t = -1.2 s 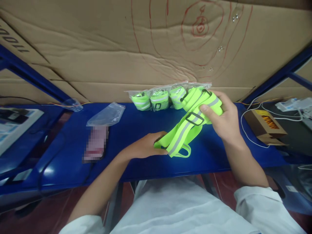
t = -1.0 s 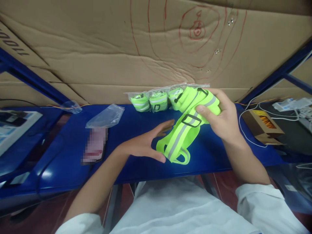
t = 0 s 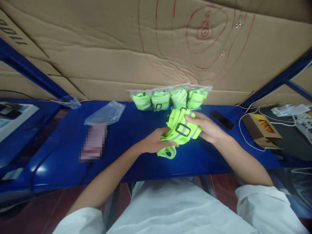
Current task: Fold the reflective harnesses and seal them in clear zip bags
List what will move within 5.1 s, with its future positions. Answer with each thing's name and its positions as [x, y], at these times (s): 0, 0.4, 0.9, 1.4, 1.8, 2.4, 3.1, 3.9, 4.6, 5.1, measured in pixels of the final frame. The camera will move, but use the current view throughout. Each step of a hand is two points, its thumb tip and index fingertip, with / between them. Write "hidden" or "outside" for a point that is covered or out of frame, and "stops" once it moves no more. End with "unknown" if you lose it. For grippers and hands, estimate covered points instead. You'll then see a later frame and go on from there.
neon green reflective harness: [179, 130] [173, 139] [170, 132] [172, 131] [173, 131] [169, 130] [168, 136] [177, 128] [178, 135] [182, 142]
clear zip bag: [106, 114] [106, 114] [106, 114] [106, 114] [106, 114] [106, 114] [106, 114] [126, 122] [146, 131] [150, 138]
left hand: [178, 144]/[176, 139] [176, 150]/[177, 147] [176, 140]/[173, 138] [177, 148]/[177, 143] [175, 143]/[169, 127] [174, 141]/[164, 122] [167, 127]/[161, 120] unknown
right hand: [185, 116]/[179, 115] [175, 123]/[172, 120] [169, 132]/[171, 124] [175, 124]/[172, 121] [175, 122]/[170, 121] [178, 121]/[171, 122] [165, 135]/[165, 128] [178, 128]/[179, 120] [177, 134]/[178, 128] [180, 139]/[180, 137]

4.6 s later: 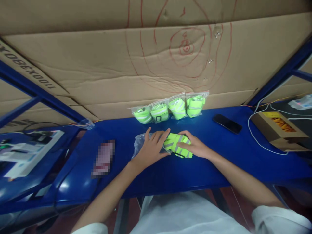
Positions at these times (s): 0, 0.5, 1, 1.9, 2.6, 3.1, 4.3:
neon green reflective harness: [178, 145] [184, 152] [179, 153] [175, 148] [173, 145] [170, 147] [172, 149]
clear zip bag: [146, 144] [152, 150] [151, 153] [150, 151] [151, 148] [149, 151] [151, 154]
left hand: [170, 152]/[170, 129] [177, 164]/[171, 134] [177, 170]/[178, 139] [176, 162]/[177, 138] [174, 161]/[170, 136] [177, 160]/[169, 134] [177, 160]/[170, 140]
right hand: [177, 144]/[178, 137] [180, 149]/[181, 146] [175, 151]/[176, 144] [173, 148]/[173, 141] [174, 144]/[174, 135] [174, 145]/[169, 141] [172, 149]/[171, 141]

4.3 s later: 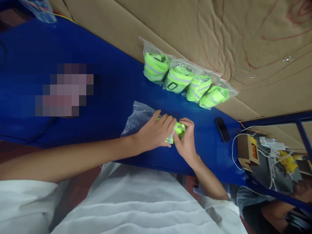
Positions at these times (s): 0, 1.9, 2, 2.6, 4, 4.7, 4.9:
neon green reflective harness: [175, 131] [155, 153] [153, 154] [162, 143] [162, 134] [162, 139] [162, 142]
clear zip bag: [145, 122] [158, 150] [156, 152] [163, 141] [163, 130] [163, 135] [163, 138]
left hand: [170, 142]/[174, 120] [188, 143]/[177, 152] [187, 143]/[177, 152] [181, 122]/[179, 127] [175, 111]/[174, 119] [176, 118]/[176, 125] [176, 119]/[175, 127]
right hand: [175, 131]/[178, 122] [175, 152]/[174, 150] [175, 151]/[175, 153] [181, 141]/[178, 135] [184, 129]/[184, 130] [181, 130]/[183, 132] [181, 130]/[183, 134]

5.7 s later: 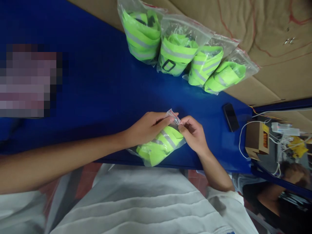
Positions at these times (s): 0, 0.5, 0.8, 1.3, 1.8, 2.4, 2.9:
neon green reflective harness: [160, 145] [161, 150] [161, 153] [161, 158] [172, 142] hidden hidden
clear zip bag: [160, 141] [161, 147] [162, 150] [162, 155] [173, 140] hidden hidden
left hand: [174, 119]/[178, 121] [179, 126]/[181, 120] [182, 139]/[179, 117] [182, 147]/[178, 116] [175, 154]/[181, 114] unknown
right hand: [178, 125]/[180, 128] [177, 127]/[178, 129] [176, 129]/[177, 129] [174, 127]/[178, 130] [192, 120]/[191, 121] [194, 120]/[190, 116] [184, 120]/[180, 120]

